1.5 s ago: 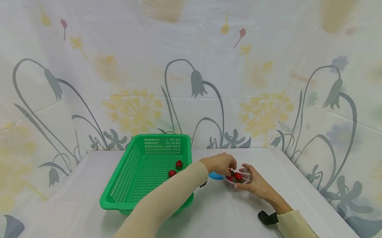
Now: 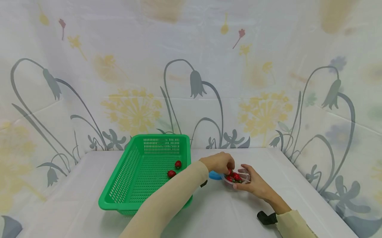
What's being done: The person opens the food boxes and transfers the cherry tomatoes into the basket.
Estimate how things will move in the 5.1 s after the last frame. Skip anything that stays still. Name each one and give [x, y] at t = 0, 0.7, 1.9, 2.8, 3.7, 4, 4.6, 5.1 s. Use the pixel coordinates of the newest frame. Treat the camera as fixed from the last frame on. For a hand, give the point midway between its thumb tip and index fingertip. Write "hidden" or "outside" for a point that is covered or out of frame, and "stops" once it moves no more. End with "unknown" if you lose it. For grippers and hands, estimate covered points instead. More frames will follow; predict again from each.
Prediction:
red cherry tomato: [230, 171] [212, 153] [172, 163] [171, 167] stops
left hand: [232, 172] [215, 154] [176, 163] [177, 162] [210, 154] [219, 155] [231, 162] [236, 172]

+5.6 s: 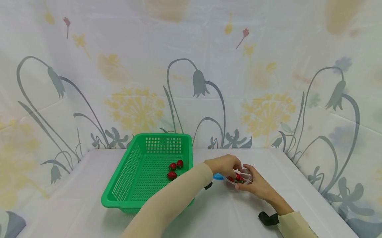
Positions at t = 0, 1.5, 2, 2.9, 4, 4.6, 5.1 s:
red cherry tomato: [239, 177] [240, 175] [239, 171] [226, 160] [180, 157] [178, 167] [177, 172]
left hand: [239, 174] [240, 178] [242, 173] [229, 160] [185, 157] [182, 168] [182, 168]

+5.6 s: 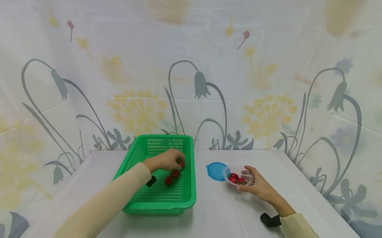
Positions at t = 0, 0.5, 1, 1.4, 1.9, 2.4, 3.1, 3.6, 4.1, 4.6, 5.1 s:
red cherry tomato: hidden hidden hidden hidden hidden hidden hidden hidden hidden [238, 180] [234, 172]
left hand: [185, 165] [202, 156] [222, 161] [232, 167] [241, 178] [241, 183] [241, 182] [242, 183] [240, 185] [239, 183] [236, 173]

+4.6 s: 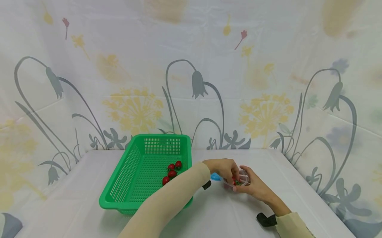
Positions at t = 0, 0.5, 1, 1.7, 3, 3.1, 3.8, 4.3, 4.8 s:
red cherry tomato: [235, 179] [231, 171] [206, 160] [175, 165] [163, 171] stops
left hand: [236, 183] [233, 172] [209, 161] [178, 165] [173, 166] [175, 165] [205, 163] [223, 169] [229, 171]

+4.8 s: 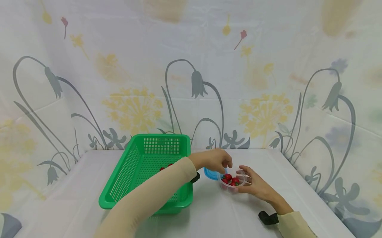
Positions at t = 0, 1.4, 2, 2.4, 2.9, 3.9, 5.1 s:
left hand: [229, 171] [237, 185] [237, 183] [236, 183] [236, 180] [235, 182] [234, 183]

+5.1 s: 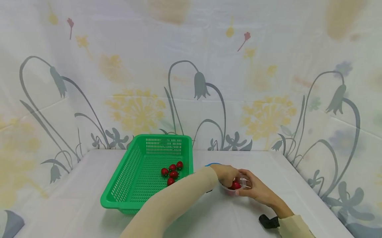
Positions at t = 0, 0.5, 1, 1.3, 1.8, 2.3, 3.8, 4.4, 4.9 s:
red cherry tomato: hidden hidden hidden [231, 182] [227, 180] [215, 164] [167, 162] hidden hidden
left hand: [235, 185] [234, 183] [235, 182] [234, 182] [230, 179] [219, 164] [171, 162] [173, 162] [185, 158]

